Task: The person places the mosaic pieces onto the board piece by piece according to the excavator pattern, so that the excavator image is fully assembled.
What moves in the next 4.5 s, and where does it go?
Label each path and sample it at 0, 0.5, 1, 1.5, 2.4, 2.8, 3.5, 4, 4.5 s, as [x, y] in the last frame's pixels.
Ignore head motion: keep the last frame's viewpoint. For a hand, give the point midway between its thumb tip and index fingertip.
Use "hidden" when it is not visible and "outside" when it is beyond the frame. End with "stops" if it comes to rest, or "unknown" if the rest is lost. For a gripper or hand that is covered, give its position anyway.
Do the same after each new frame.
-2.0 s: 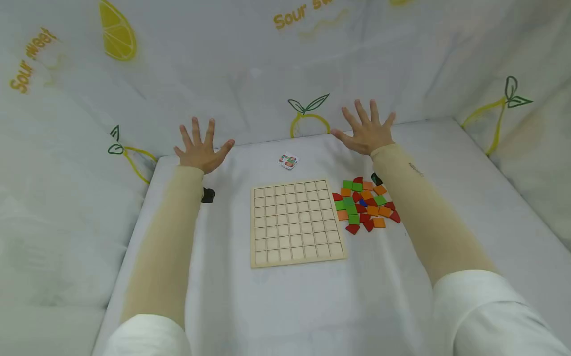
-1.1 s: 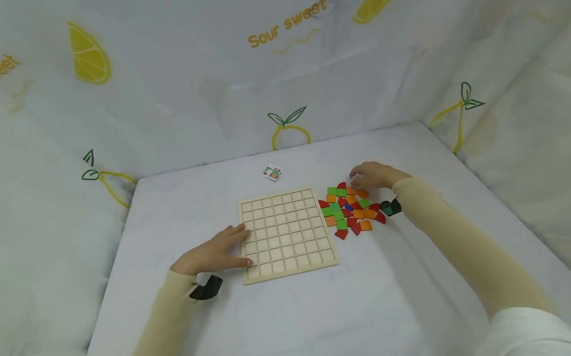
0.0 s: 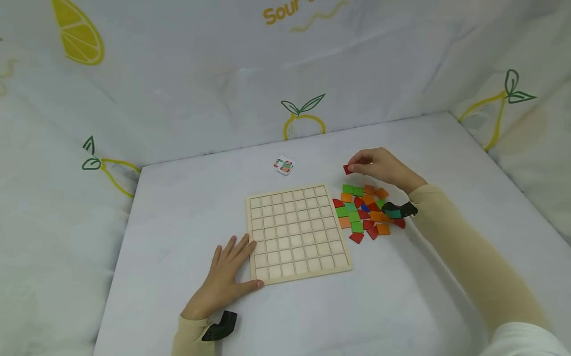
red quarter-circle tile: [348, 169] [316, 189] [311, 202] stops
light orange square tile: [369, 189] [369, 189] [369, 189] [369, 189] [369, 188] [368, 184] [330, 182] [307, 195] [300, 202]
right hand: [355, 169] [324, 188] [318, 202] [324, 192] [374, 189] [373, 187] [336, 184] [312, 198] [304, 205]

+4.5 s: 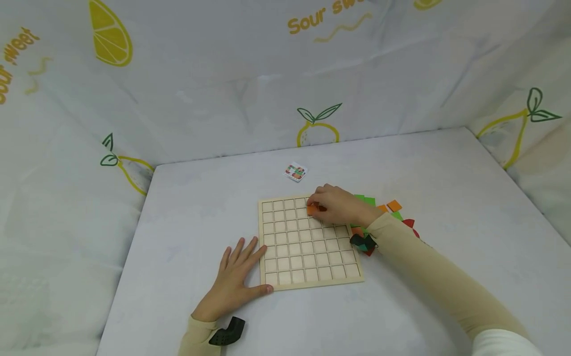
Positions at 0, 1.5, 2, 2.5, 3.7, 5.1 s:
red quarter-circle tile: [351, 213] [351, 213] [352, 211] [351, 209] [301, 208] [304, 214]
right hand: [316, 212] [346, 194] [357, 215] [358, 211] [306, 205] [354, 192]

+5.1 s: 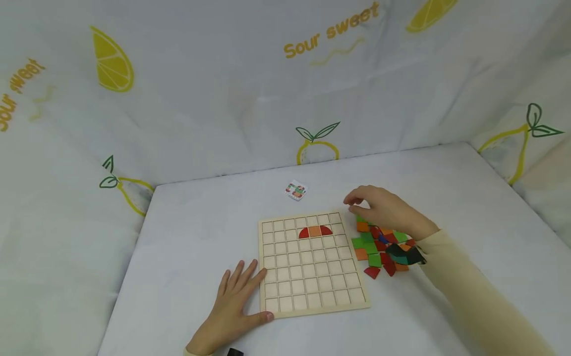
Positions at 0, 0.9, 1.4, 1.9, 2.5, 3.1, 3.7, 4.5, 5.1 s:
green square tile: hidden [373, 220] [361, 214] [331, 233] [329, 240] stops
right hand: [355, 209] [379, 221] [369, 214] [338, 232] [335, 238] [336, 238] [334, 239] [367, 211] [368, 214]

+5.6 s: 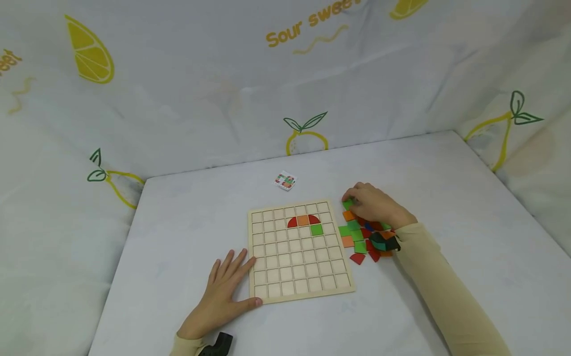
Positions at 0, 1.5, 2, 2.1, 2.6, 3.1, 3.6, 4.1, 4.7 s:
green square tile: [348, 204] [318, 241] stops
green square tile: [344, 230] [344, 230] [344, 230] [344, 230] [344, 230] [344, 230] [343, 227] [343, 212] [315, 224]
orange square tile: [349, 216] [349, 216] [349, 216] [349, 216] [349, 216] [349, 216] [349, 216] [349, 206] [349, 203]
right hand: [355, 205] [326, 240] [325, 240] [325, 240] [334, 223] [361, 212] [351, 215] [350, 215] [321, 226]

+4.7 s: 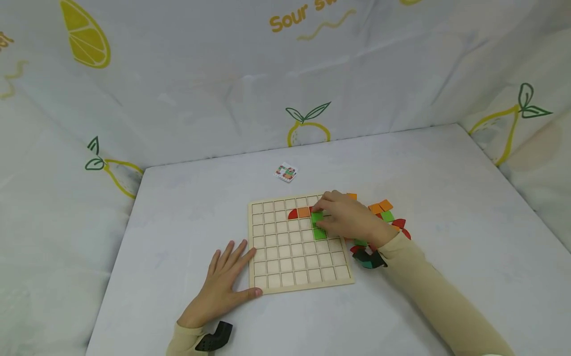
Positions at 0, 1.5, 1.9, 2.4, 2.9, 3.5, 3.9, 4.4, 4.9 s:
green square tile: [317, 218] [306, 236] stops
mint green square tile: [355, 218] [355, 218] [355, 218] [348, 210] [341, 205] [295, 225] [293, 235] stops
right hand: [322, 219] [334, 212] [357, 209] [354, 211] [346, 208] [300, 228] [295, 240] [297, 240] [300, 240]

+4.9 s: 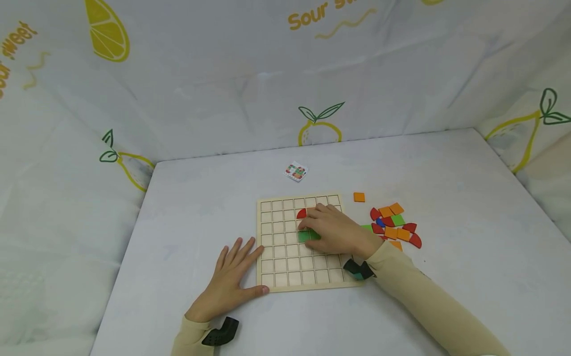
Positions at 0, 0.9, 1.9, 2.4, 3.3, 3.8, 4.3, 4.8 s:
green square tile: [367, 228] hidden [361, 212] [351, 206] [310, 211] [303, 224] stops
right hand: [309, 241] [333, 221] [367, 214] [358, 210] [314, 216] [307, 226] [306, 228] [304, 230]

